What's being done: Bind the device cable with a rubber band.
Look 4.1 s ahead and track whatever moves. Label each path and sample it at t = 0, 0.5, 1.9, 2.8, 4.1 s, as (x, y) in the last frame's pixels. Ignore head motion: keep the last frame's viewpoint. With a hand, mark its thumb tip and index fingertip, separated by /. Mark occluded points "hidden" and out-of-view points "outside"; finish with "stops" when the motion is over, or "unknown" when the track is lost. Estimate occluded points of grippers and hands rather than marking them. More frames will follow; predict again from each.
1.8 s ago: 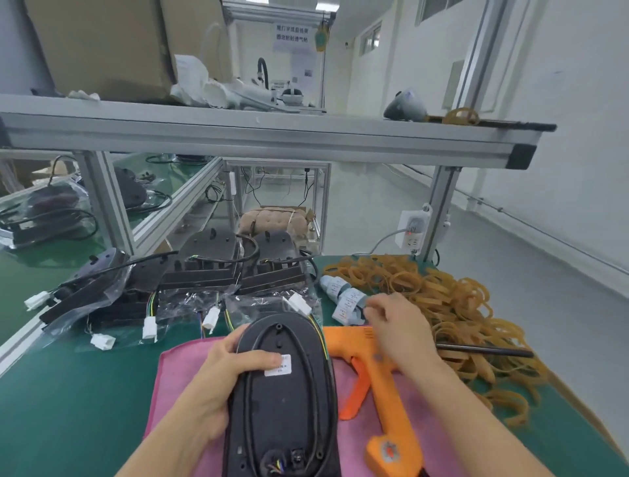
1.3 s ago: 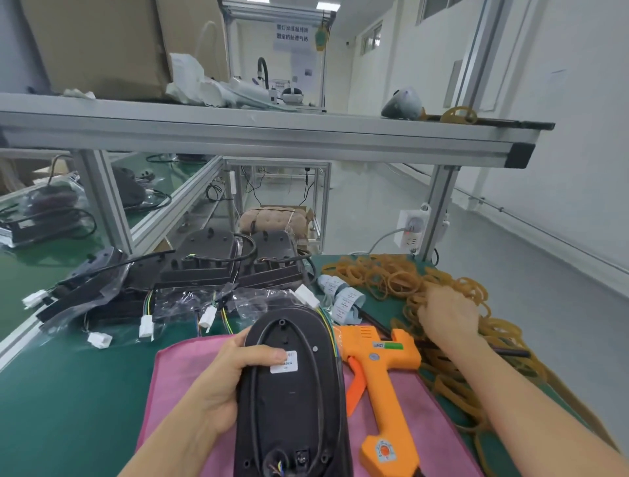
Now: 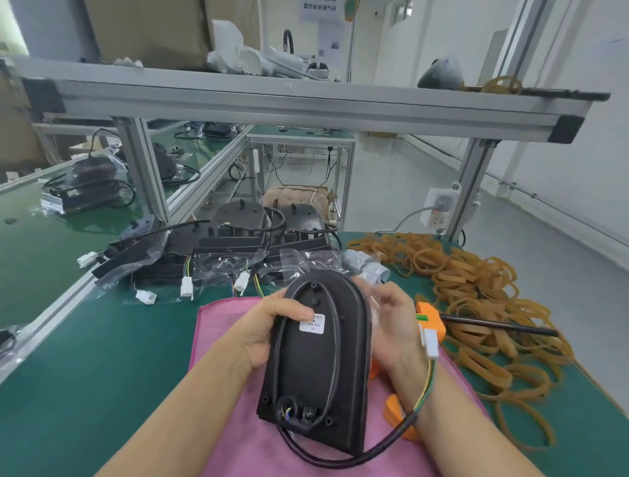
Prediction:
black device with cable: (317, 359) (304, 332) (297, 342) (302, 323) (282, 310)
tan rubber band: hidden (397, 277) hidden (280, 299) (272, 279)
left hand: (311, 327)/(332, 301) (296, 309)/(304, 280) (322, 251)/(327, 244) (263, 296)/(265, 285) (275, 298)/(271, 296)
right hand: (362, 285)/(356, 283) (392, 266)/(359, 267) (301, 297)/(304, 279) (310, 298)/(316, 259) (333, 311)/(355, 339)

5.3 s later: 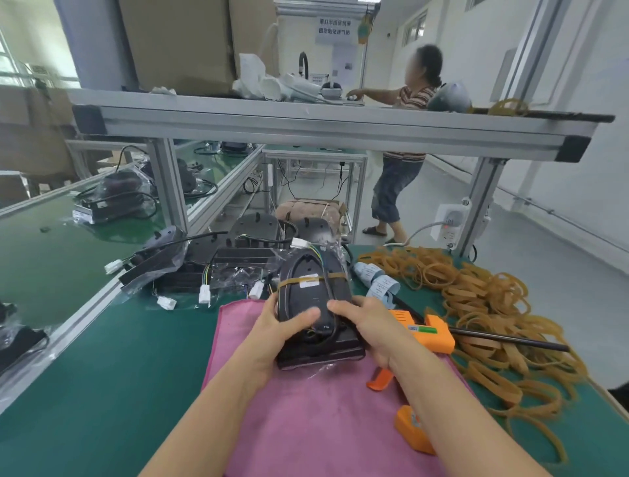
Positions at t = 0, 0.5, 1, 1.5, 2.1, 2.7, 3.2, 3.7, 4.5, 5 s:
black device with cable: (314, 308) (327, 308) (318, 308) (318, 315) (317, 316) (320, 302) (317, 292) (284, 280) (307, 284) (310, 288)
tan rubber band: (310, 279) (324, 279) (315, 280) (313, 285) (311, 286) (310, 267) (309, 254) (262, 254) (295, 255) (305, 259)
tan rubber band: hidden hidden hidden hidden hidden hidden (347, 327) (362, 329) (370, 278) (360, 282)
left hand: (319, 313)/(307, 292) (335, 344)/(322, 315) (316, 324)/(314, 311) (316, 322)/(322, 329) (316, 319)/(322, 325) (311, 304)/(328, 313) (304, 297)/(323, 309) (271, 278)/(283, 284) (307, 301)/(300, 288) (306, 309)/(304, 292)
right hand: (325, 304)/(324, 306) (339, 309)/(334, 303) (332, 306)/(332, 294) (423, 292)/(422, 294) (417, 291)/(425, 300) (338, 325)/(325, 325) (343, 320)/(331, 295) (343, 305)/(320, 311) (344, 279)/(349, 286) (332, 292)/(346, 292)

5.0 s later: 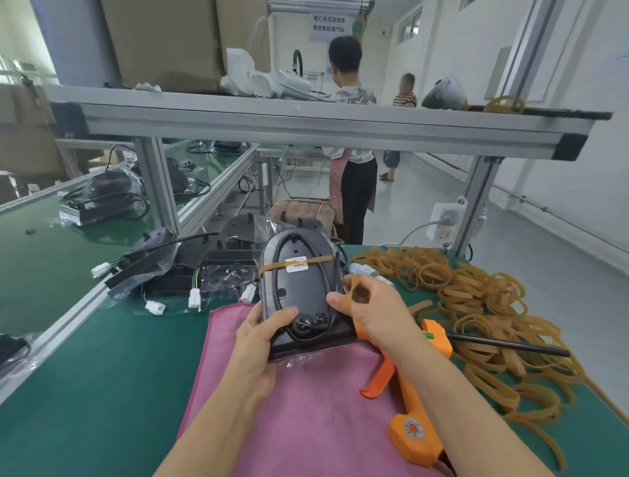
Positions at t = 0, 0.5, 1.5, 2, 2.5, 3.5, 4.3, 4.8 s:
black device with cable: (303, 292) (310, 303) (311, 299) (326, 295) (325, 291) (341, 292) (338, 327) (324, 330)
tan rubber band: (297, 262) (307, 275) (309, 271) (336, 268) (339, 268) (352, 264) (327, 289) (310, 288)
tan rubber band: (354, 285) hidden hidden hidden (349, 321) (320, 332) (327, 348) (313, 327)
left hand: (298, 315)/(296, 296) (304, 324)/(302, 309) (333, 345)/(297, 289) (323, 330)/(282, 282) (337, 353)/(331, 360) (292, 355)/(293, 326) (283, 377)/(305, 354) (266, 352)/(269, 349)
right hand: (325, 296)/(339, 296) (326, 316)/(317, 322) (331, 302)/(321, 321) (328, 316)/(323, 323) (314, 310)/(328, 335) (335, 309)/(335, 318) (356, 346)/(353, 346) (342, 339)/(338, 339)

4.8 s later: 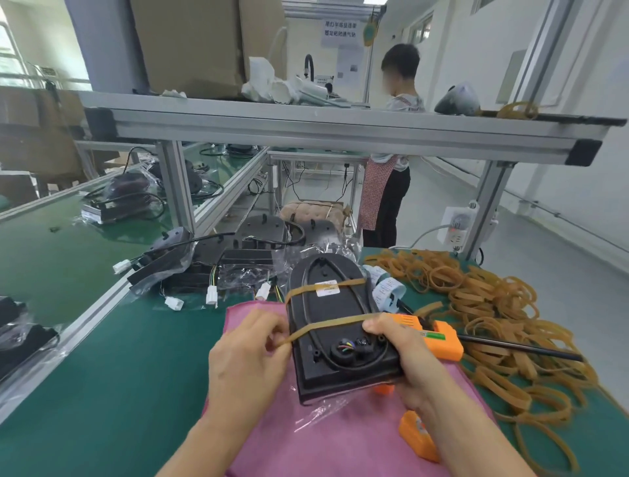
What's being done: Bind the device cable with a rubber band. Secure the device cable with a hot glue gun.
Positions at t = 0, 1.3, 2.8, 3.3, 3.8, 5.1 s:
black device with cable: (339, 327) (324, 357) (299, 336) (303, 340) stops
orange hot glue gun: (423, 346) (423, 346) (423, 282) (387, 287) (398, 282) (403, 285)
tan rubber band: (326, 286) (322, 323) (292, 303) (319, 302) (282, 300) (295, 302)
tan rubber band: (329, 324) (334, 362) (308, 337) (314, 333) (316, 333) (303, 331)
left hand: (284, 346)/(287, 343) (322, 355)/(321, 342) (296, 333)/(289, 319) (300, 323)/(296, 315) (297, 324)/(295, 319) (304, 322)/(301, 321)
right hand: (358, 336)/(353, 336) (381, 347)/(369, 340) (400, 324)/(383, 298) (360, 315)/(353, 300) (374, 288)/(366, 294) (397, 294)/(392, 298)

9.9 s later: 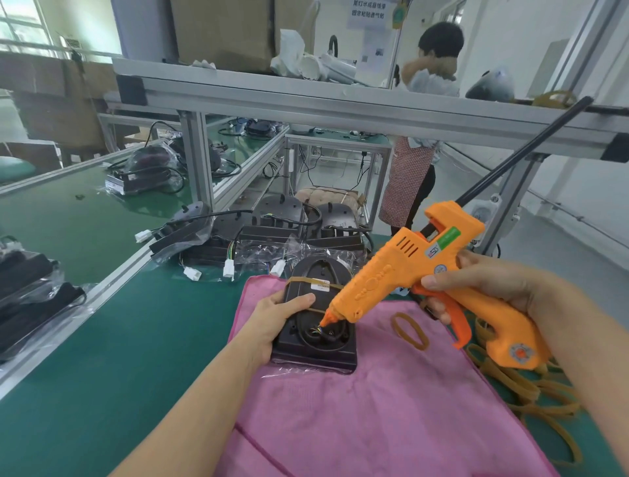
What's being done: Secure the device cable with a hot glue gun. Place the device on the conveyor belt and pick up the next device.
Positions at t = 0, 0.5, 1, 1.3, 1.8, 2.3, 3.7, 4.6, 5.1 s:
black device with cable: (316, 315) (317, 314) (316, 314) (306, 305) (302, 303) (319, 281) outside outside outside
orange hot glue gun: (428, 270) (419, 270) (436, 271) (449, 292) (426, 322) (406, 320) hidden hidden hidden
tan rubber band: (310, 281) (310, 281) (311, 281) (300, 275) (296, 274) (314, 251) outside outside outside
tan rubber band: (314, 311) (312, 311) (313, 311) (316, 308) (312, 308) (330, 286) outside outside outside
left hand: (315, 300)/(313, 297) (314, 301)/(313, 298) (314, 301)/(311, 297) (298, 302)/(298, 291) (293, 303)/(293, 291) (311, 279)/(308, 267) outside outside outside
right hand: (418, 285)/(412, 273) (411, 286)/(401, 276) (427, 289)/(416, 292) (427, 280)/(450, 293) (416, 303)/(406, 322) (399, 294)/(416, 299) outside outside outside/(51, 256)

